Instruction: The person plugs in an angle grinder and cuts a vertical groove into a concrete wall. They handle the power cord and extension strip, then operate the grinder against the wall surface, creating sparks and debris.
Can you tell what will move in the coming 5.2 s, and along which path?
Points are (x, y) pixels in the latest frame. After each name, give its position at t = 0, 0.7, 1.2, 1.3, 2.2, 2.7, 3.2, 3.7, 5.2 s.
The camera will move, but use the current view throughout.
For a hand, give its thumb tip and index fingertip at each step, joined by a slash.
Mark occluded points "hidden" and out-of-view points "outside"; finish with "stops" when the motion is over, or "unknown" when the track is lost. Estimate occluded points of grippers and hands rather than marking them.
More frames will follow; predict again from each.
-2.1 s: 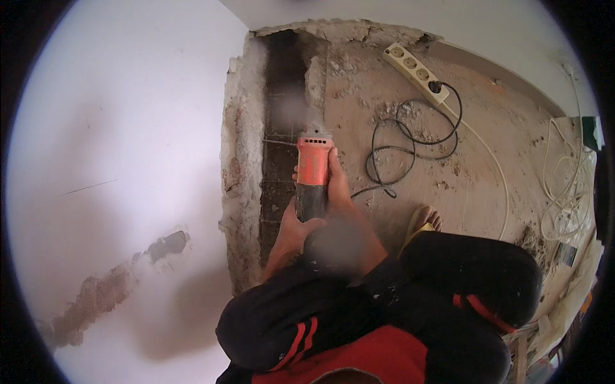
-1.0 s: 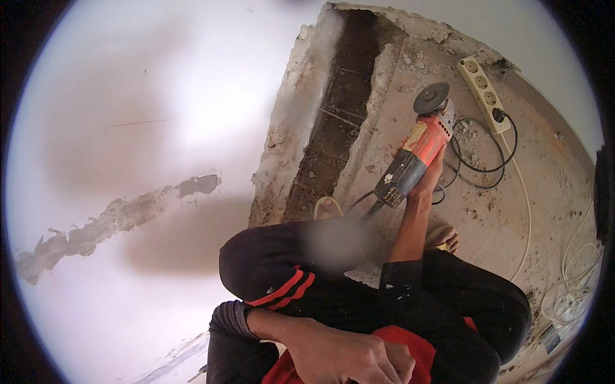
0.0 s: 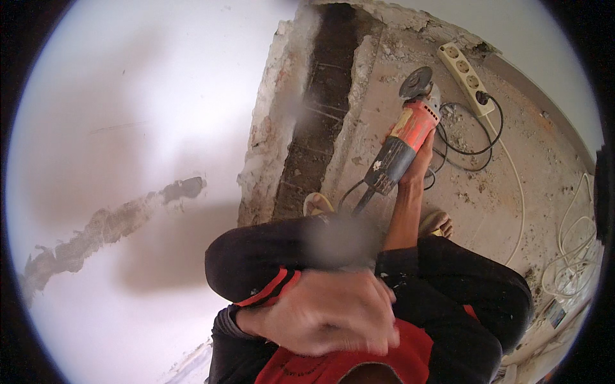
orange and black angle grinder: (410, 132) (414, 131) (414, 131) (414, 131) (415, 133) (418, 134) (421, 134) (426, 131) (423, 154)
left hand: (361, 339)/(378, 334) (297, 198)/(297, 158) (339, 234)/(329, 206) (350, 242)/(347, 222) (363, 265)/(376, 245) (362, 278)/(381, 259) (345, 285)/(390, 255) (356, 288)/(390, 260) (317, 116)/(322, 115)
right hand: (435, 131)/(405, 117) (440, 130)/(412, 113) (440, 130)/(413, 112) (440, 129)/(413, 113) (440, 132)/(413, 116) (441, 134)/(413, 118) (443, 133)/(417, 117) (450, 132)/(424, 113) (449, 147)/(418, 134)

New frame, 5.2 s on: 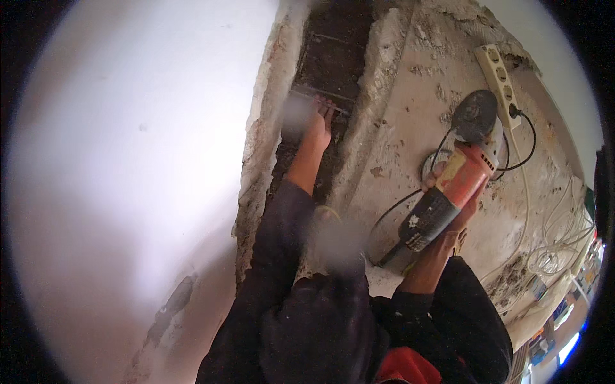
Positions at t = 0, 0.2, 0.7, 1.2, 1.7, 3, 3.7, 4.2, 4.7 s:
orange and black angle grinder: (456, 180) (431, 172) (393, 160) (401, 167) (392, 165) (357, 162) (340, 159) (353, 152) (427, 167)
left hand: (311, 100)/(317, 97) (314, 125)/(316, 120) (388, 228)/(371, 172) (387, 228)/(374, 170) (383, 226)/(369, 180) (358, 218)/(343, 176) (343, 225)/(332, 185) (349, 210)/(334, 174) (397, 223)/(389, 173)
right hand: (486, 179)/(453, 154) (459, 168)/(431, 151) (424, 160)/(401, 138) (432, 164)/(396, 143) (421, 160)/(391, 146) (390, 150)/(354, 143) (374, 151)/(336, 144) (374, 148)/(368, 147) (410, 171)/(414, 153)

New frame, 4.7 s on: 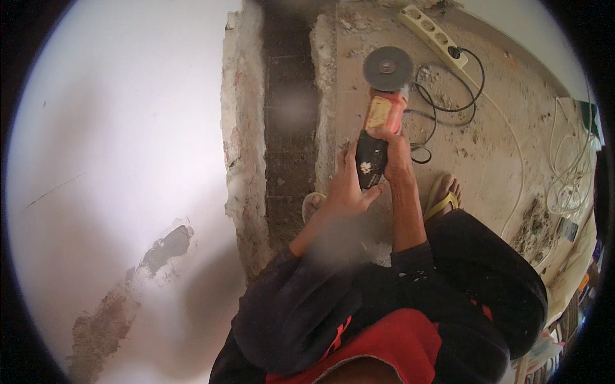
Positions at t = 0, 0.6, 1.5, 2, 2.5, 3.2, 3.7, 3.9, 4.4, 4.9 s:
orange and black angle grinder: (381, 120) (417, 116) (461, 124) (458, 123) (462, 122) (459, 123) (458, 117) stops
left hand: (380, 186)/(356, 143) (408, 180)/(394, 148) (356, 185)/(350, 165) (353, 175)/(350, 155) (357, 170)/(355, 150) (354, 176)/(355, 157) (279, 98)/(279, 98) (260, 128)/(269, 129) outside outside
right hand: (372, 133)/(374, 120) (410, 124)/(425, 116) (439, 135)/(453, 120) (430, 134)/(449, 115) (430, 130)/(449, 113) (430, 127)/(439, 110) (540, 95)/(531, 101) (570, 132)/(566, 129) (408, 380)/(397, 368) outside

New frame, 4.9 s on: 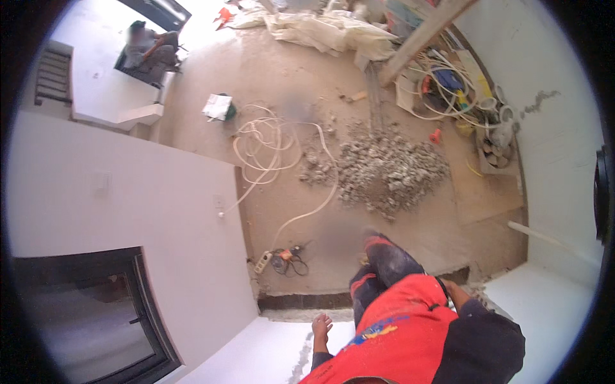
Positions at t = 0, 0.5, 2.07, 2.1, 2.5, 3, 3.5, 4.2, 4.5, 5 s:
chisel with orange hand guard: (435, 136) (435, 136) (442, 169) (442, 175) (464, 247) (469, 277) (414, 318) (315, 330) (295, 309) (292, 301)
claw hammer with orange and black handle: (426, 84) (426, 84) (446, 92) (447, 92) (477, 96) (437, 184) (358, 262) (314, 276) (291, 262) (277, 276)
left hand: (322, 315)/(323, 314) (393, 289)/(393, 289) (446, 163)/(441, 166) (447, 169)/(442, 172) (471, 241)/(464, 245) (479, 269)/(477, 270) (417, 313)/(418, 313) (312, 333)/(315, 328) (295, 312)/(293, 308) (291, 310)/(290, 303)
right hand: (427, 285)/(427, 289) (501, 247)/(499, 249) (443, 96)/(437, 95) (445, 96)/(440, 94) (478, 104)/(481, 103) (450, 186)/(446, 178) (376, 258)/(371, 249) (321, 287)/(321, 281) (296, 268)/(293, 264) (286, 280)/(285, 277)

